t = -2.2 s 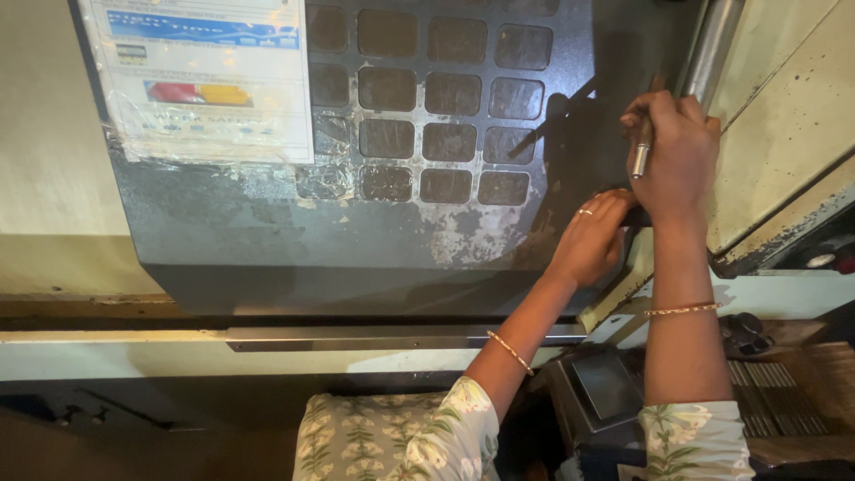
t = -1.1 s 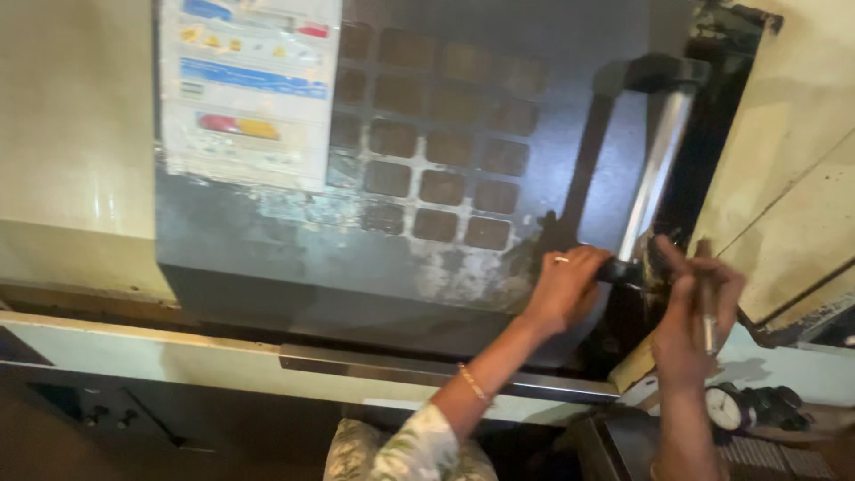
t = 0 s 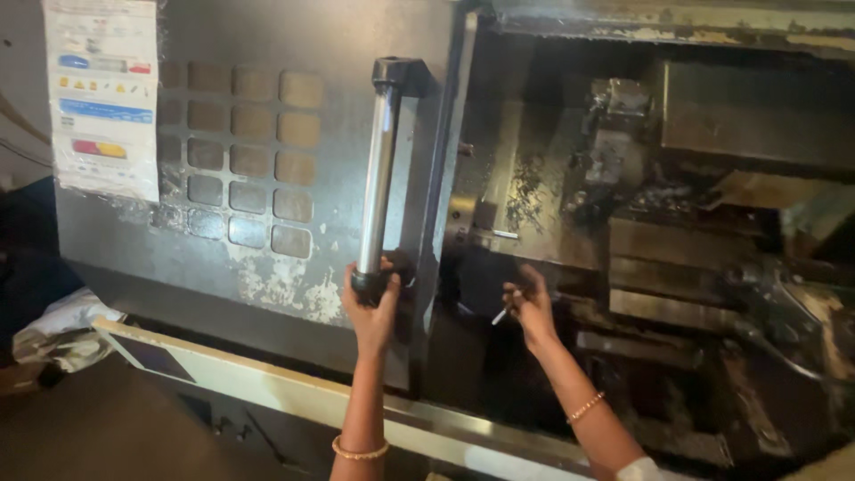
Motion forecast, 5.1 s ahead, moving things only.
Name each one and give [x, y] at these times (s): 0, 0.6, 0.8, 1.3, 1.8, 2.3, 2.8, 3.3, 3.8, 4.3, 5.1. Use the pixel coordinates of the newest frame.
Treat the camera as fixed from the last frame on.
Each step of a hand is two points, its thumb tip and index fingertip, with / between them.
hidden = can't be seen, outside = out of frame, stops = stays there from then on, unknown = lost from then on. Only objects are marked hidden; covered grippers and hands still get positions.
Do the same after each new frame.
dark metal rod with shiny end: [506, 307] [500, 269] [498, 258] [494, 233] [506, 233] [494, 236] [488, 227] [492, 226] [493, 230] [470, 232] [470, 232]
shiny machined metal rod: [500, 234] [513, 240] [525, 244] [508, 249] [504, 248] [521, 270] [497, 271] [497, 272] [497, 272] [524, 248] [516, 374]
left hand: [394, 277]/[377, 262] [396, 280]/[370, 267] [396, 280]/[370, 267] [396, 280]/[370, 268] [396, 280]/[371, 269] [393, 278]/[369, 267] [388, 272]/[363, 262] [386, 272]/[366, 263] [388, 272]/[365, 264] [396, 280]/[368, 270] [375, 257]/[352, 247]
right hand: [513, 293]/[525, 268] [523, 233]/[518, 242] [544, 244]/[534, 240] [523, 234]/[514, 234] [518, 235]/[508, 232] [511, 252]/[524, 239] [486, 269]/[514, 237] [486, 272]/[515, 237] [485, 271]/[516, 239] [509, 241]/[514, 243] [525, 382]/[520, 372]

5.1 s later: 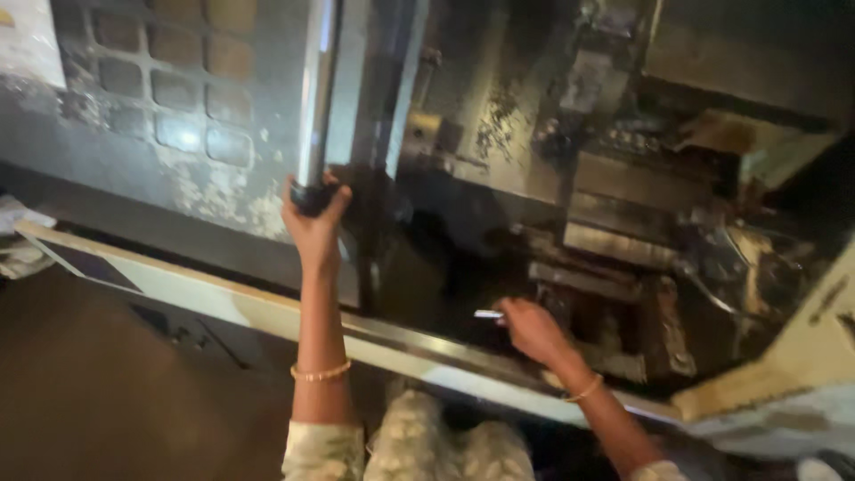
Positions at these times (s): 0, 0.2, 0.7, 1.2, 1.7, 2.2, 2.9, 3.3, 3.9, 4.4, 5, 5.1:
gray sliding machine door with window grid and handle: [120, 77] [120, 73] [200, 81] [312, 152] [346, 155] [342, 164] stops
shiny machined metal rod: [497, 314] [558, 351] [663, 462] [714, 423] [715, 442] outside [575, 461] [580, 456] [586, 455] [592, 456] [603, 453] [603, 454]
left hand: [349, 190]/[322, 179] [336, 186]/[309, 170] [426, 232]/[408, 215] [557, 287]/[538, 254] [602, 315]/[602, 252] [578, 314]/[592, 260] [573, 307]/[589, 262] [570, 303]/[588, 258] [569, 301]/[591, 258] stops
right hand: [504, 320]/[500, 310] [559, 359]/[553, 341] [668, 471]/[667, 446] [713, 425]/[729, 409] [710, 453]/[729, 444] outside [572, 461]/[584, 451] [563, 458]/[576, 460] [561, 456]/[571, 456] [567, 458]/[577, 457] [575, 455]/[584, 457] [575, 453]/[584, 459]

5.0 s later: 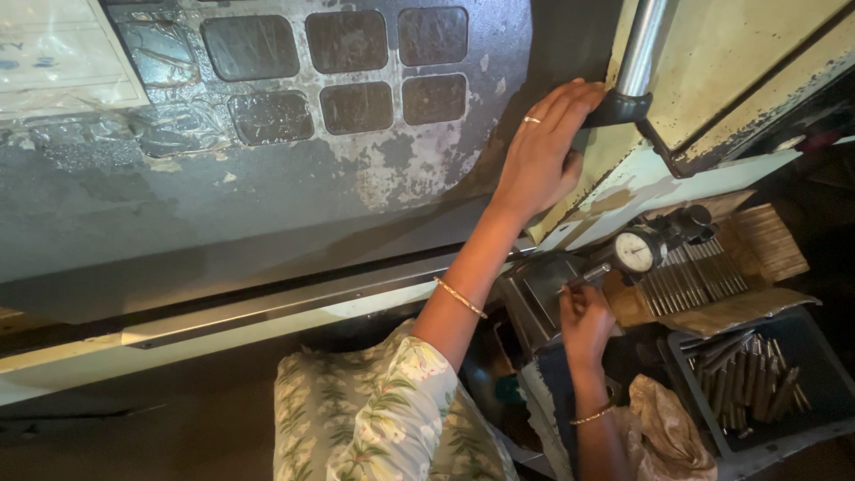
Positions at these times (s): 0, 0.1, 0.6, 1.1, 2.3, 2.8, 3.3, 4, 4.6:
shiny machined metal rod: [584, 278] [584, 278] [630, 298] [624, 368] [574, 357] [526, 373] [522, 374] [518, 374] [509, 376]
light notched metal gauge plate: [588, 371] [588, 371] [588, 371] [588, 371] [534, 364] [513, 361] [510, 364] [513, 366] [514, 372]
left hand: [564, 150]/[599, 94] [563, 151]/[600, 93] [568, 155]/[603, 95] [575, 156]/[609, 93] [522, 347]/[528, 357] [503, 336]/[514, 354] [503, 336]/[514, 355] [508, 335]/[519, 358] [510, 338]/[522, 363]
right hand: [564, 291]/[569, 289] [563, 290]/[570, 290] [612, 299]/[617, 296] [608, 368]/[617, 368] [566, 369]/[565, 358] [527, 384]/[536, 371] [527, 385]/[531, 372] [525, 389]/[533, 377] [521, 390]/[519, 384]

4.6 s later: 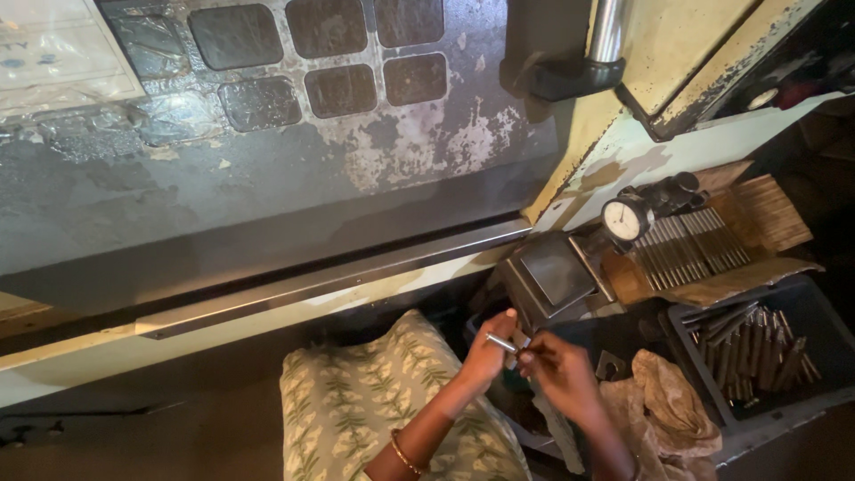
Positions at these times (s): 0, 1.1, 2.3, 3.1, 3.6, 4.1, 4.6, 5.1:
shiny machined metal rod: [510, 347] [581, 374] [589, 341] [509, 341] [518, 337] [510, 350] [513, 354] [552, 360]
light notched metal gauge plate: [516, 345] [550, 336] hidden [598, 340] stops
dark notched metal gauge plate: [609, 365] [609, 365] [567, 352] [503, 328] [500, 335] [502, 348] [509, 353] [555, 350]
left hand: [509, 310]/[522, 334] [549, 312]/[546, 337] [577, 366]/[577, 336] [493, 304]/[501, 317] [493, 312]/[501, 326] [498, 314]/[505, 335] [509, 320]/[511, 343] [559, 327]/[558, 346]
right hand: [523, 360]/[521, 355] [559, 366]/[569, 371] [586, 352]/[595, 341] [517, 352]/[520, 336] [525, 348]/[524, 332] [517, 361]/[515, 357] [519, 366]/[513, 377] [541, 368]/[544, 379]

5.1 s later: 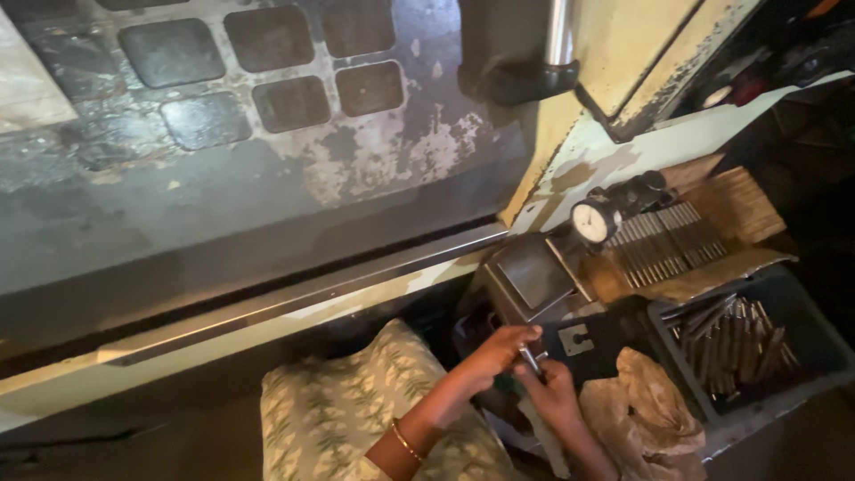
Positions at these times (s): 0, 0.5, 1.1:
shiny machined metal rod: [532, 362] [605, 385] [691, 203]
dark notched metal gauge plate: [532, 353] [576, 350] [587, 372]
left hand: [535, 330]/[535, 349] [572, 329]/[579, 344] [558, 385]/[567, 363]
right hand: [521, 371]/[524, 382] [597, 371]/[603, 379] [689, 215]/[698, 204]

